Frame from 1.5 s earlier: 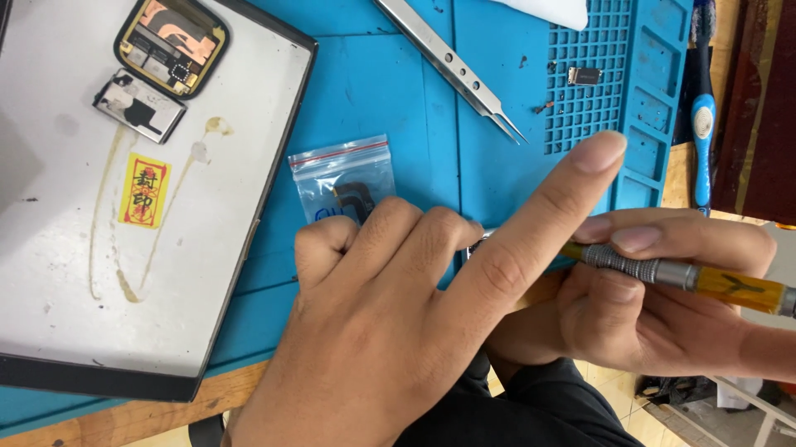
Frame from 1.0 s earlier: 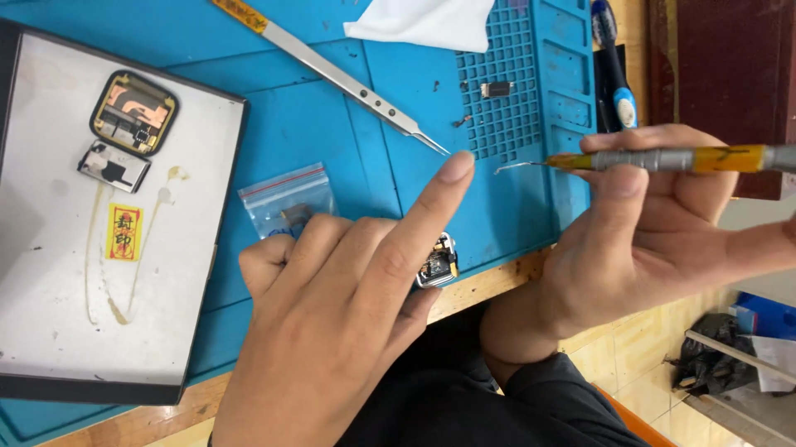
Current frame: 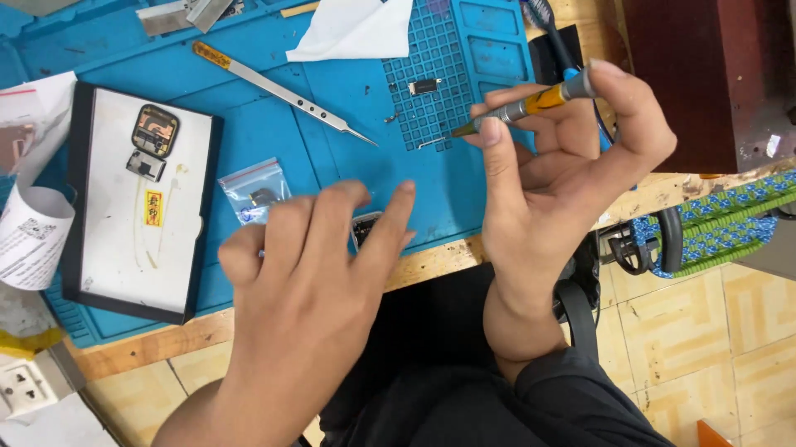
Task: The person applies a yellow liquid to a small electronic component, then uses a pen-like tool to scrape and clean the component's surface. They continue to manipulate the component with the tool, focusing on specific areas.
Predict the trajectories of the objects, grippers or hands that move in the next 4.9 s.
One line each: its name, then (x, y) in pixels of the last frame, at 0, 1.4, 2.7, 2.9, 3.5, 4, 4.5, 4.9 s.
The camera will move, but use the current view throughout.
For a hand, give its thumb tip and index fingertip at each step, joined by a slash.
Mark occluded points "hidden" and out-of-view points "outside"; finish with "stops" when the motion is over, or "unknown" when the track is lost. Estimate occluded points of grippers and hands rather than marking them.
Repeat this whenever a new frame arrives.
silver screwdriver with yellow tape: (527, 106) (560, 93) (589, 90) (593, 92) (618, 90) (617, 92) (459, 149) (436, 176)
left hand: (398, 217)/(405, 191) (434, 163)/(461, 135) (455, 126)/(454, 137) (435, 111)/(460, 158) (435, 105)/(461, 146) (457, 119)/(476, 128) (340, 280)/(291, 218) (318, 256)/(283, 204)
right hand: (491, 108)/(596, 82) (525, 107)/(627, 63) (550, 105)/(675, 57) (559, 105)/(684, 56) (579, 108)/(710, 61) (581, 103)/(713, 61) (442, 147)/(464, 136) (430, 180)/(452, 161)

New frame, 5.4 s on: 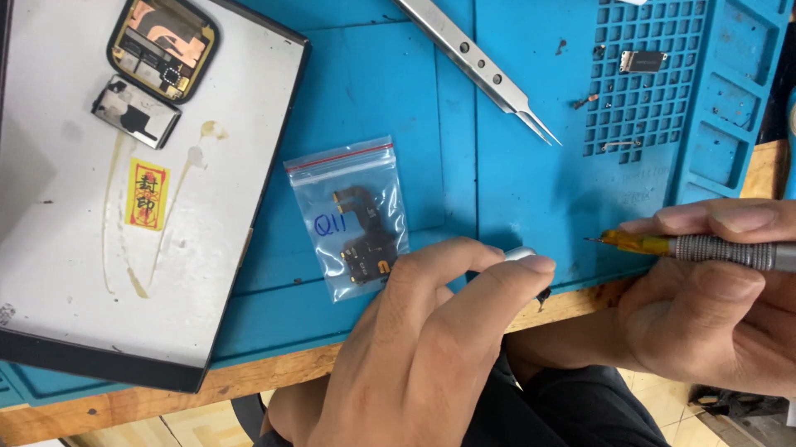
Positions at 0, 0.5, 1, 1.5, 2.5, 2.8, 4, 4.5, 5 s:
open silver smartwatch case: (516, 271) (515, 267) (506, 267) (504, 318) (478, 311) (478, 302) (526, 297) (492, 312) (458, 327)
silver screwdriver with yellow tape: (721, 250) (714, 247) (702, 243) (694, 231) (672, 232) (679, 240) (712, 254) (699, 251) (654, 235)
left hand: (521, 303)/(551, 259) (512, 295)/(536, 257) (509, 303)/(545, 257) (459, 337)/(550, 291) (508, 326)/(529, 287) (453, 329)/(521, 275) (521, 279)/(526, 247) (426, 317)/(525, 248) (466, 326)/(482, 275)
right hand: (746, 271)/(732, 224) (741, 260)/(727, 220) (733, 254)/(722, 211) (732, 258)/(723, 212) (721, 239)/(697, 224) (713, 254)/(697, 224) (696, 245)/(689, 227) (699, 259)/(687, 230) (688, 242)/(677, 224)

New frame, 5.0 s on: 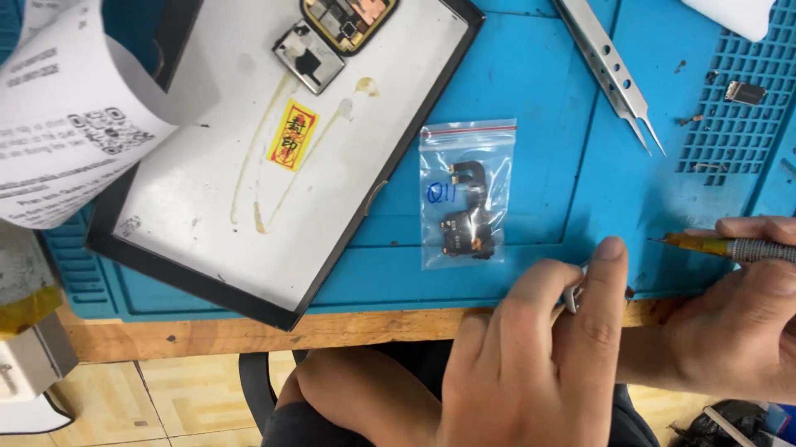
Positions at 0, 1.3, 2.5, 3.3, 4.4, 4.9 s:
open silver smartwatch case: (577, 292) (597, 273) (603, 270) (606, 274) (632, 303) (637, 284)
silver screwdriver with yellow tape: (740, 248) outside outside outside hidden hidden
left hand: (581, 293)/(614, 244) (690, 297)/(615, 239) (696, 289)/(623, 232) (702, 291)/(635, 242) outside/(791, 393) outside
right hand: (780, 256)/(763, 241) (790, 232)/(774, 239) outside/(791, 232) (787, 235)/(775, 231) unknown

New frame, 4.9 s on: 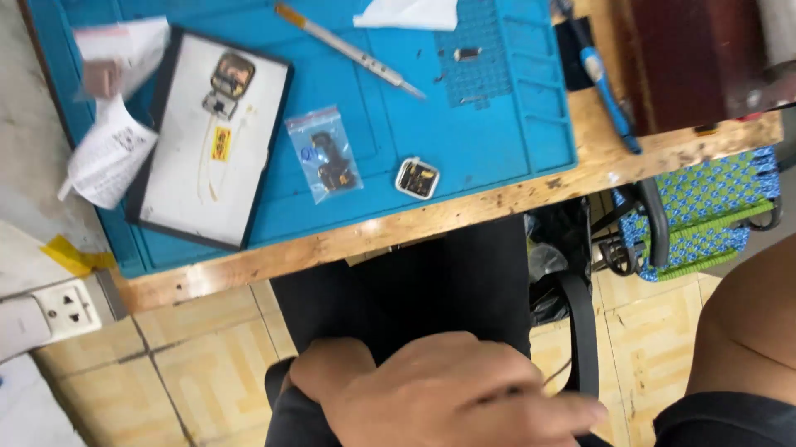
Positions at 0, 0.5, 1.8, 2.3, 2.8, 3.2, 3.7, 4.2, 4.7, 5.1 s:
open silver smartwatch case: (417, 179) (417, 179) (425, 172) (428, 172) (430, 175) (425, 170) (427, 177) (435, 171) (430, 173) (429, 175)
orange and black pen-like blade tool: hidden (604, 175) (527, 197) (525, 198) (530, 195) (525, 193) (518, 192) (513, 198) (518, 203) (534, 182)
left hand: (538, 396)/(582, 365) (430, 206)/(427, 161) (411, 161)/(421, 145) (415, 165)/(425, 146) (422, 172)/(430, 148) (414, 166)/(419, 146) (433, 171)/(427, 155) (433, 158)/(434, 152) (432, 164)/(426, 159) (436, 173)/(422, 156)
right hand: (748, 143)/(733, 139) (642, 198)/(636, 175) (482, 214)/(487, 185) (470, 214)/(472, 183) (488, 196)/(484, 186) (490, 204)/(487, 186) (469, 197)/(470, 173) (469, 204)/(464, 173) (481, 218)/(470, 179) (499, 182)/(486, 166)

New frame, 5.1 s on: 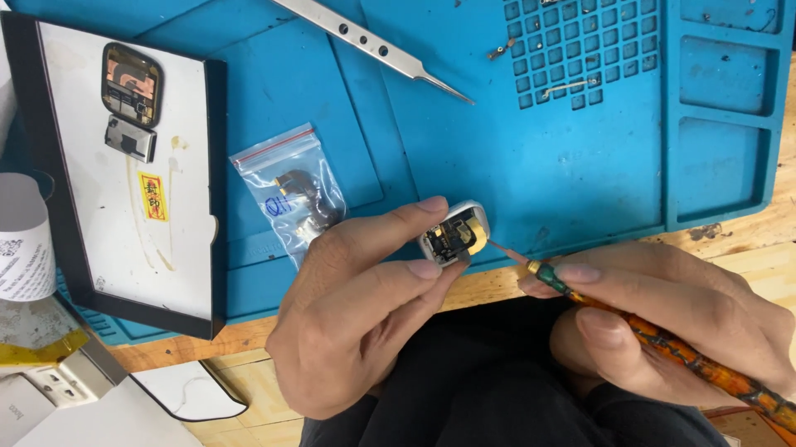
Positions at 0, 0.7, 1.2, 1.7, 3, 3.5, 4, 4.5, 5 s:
orange and black pen-like blade tool: (653, 337) (637, 361) (637, 366) (650, 356) (606, 383) hidden hidden hidden hidden
left hand: (458, 275)/(428, 271) (455, 283)/(437, 282) (454, 293)/(452, 286) (452, 298)/(454, 280) (437, 283)/(436, 282) unknown
right hand: (576, 316)/(554, 259) (552, 303)/(551, 270) (543, 306)/(545, 276) (561, 309)/(551, 260) (514, 351)/(507, 305) unknown

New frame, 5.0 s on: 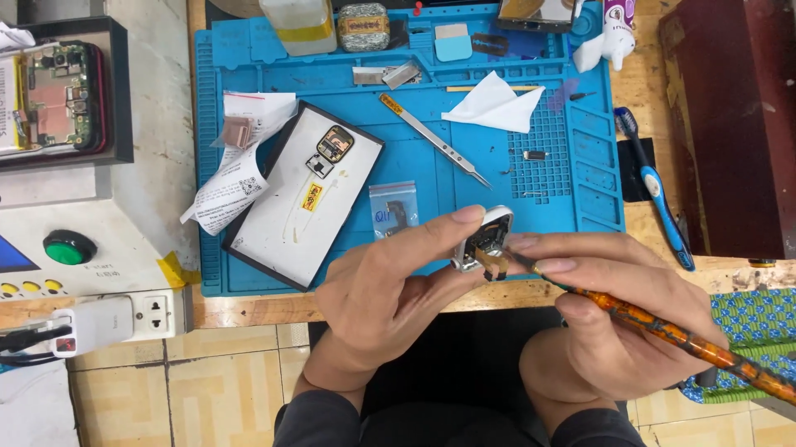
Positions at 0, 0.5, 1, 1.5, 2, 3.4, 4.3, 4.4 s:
open silver smartwatch case: (484, 238) (487, 232) (495, 239) (497, 243) (501, 239) (500, 240) stops
orange and black pen-like blade tool: (665, 330) (699, 342) (658, 330) (655, 332) (661, 326) (649, 337) (644, 331) (644, 332)
left hand: (492, 272)/(463, 223) (490, 259)/(464, 208) (497, 265)/(470, 215) (503, 270)/(487, 222) (502, 271)/(488, 213) (506, 268)/(482, 220) (507, 276)/(475, 214) (508, 278)/(475, 215)
right hand: (561, 290)/(549, 264) (570, 295)/(550, 268) (567, 289)/(554, 270) (563, 295)/(554, 271) (567, 294)/(561, 267) (549, 311)/(563, 265) (562, 321)/(561, 263) (560, 323)/(558, 265)

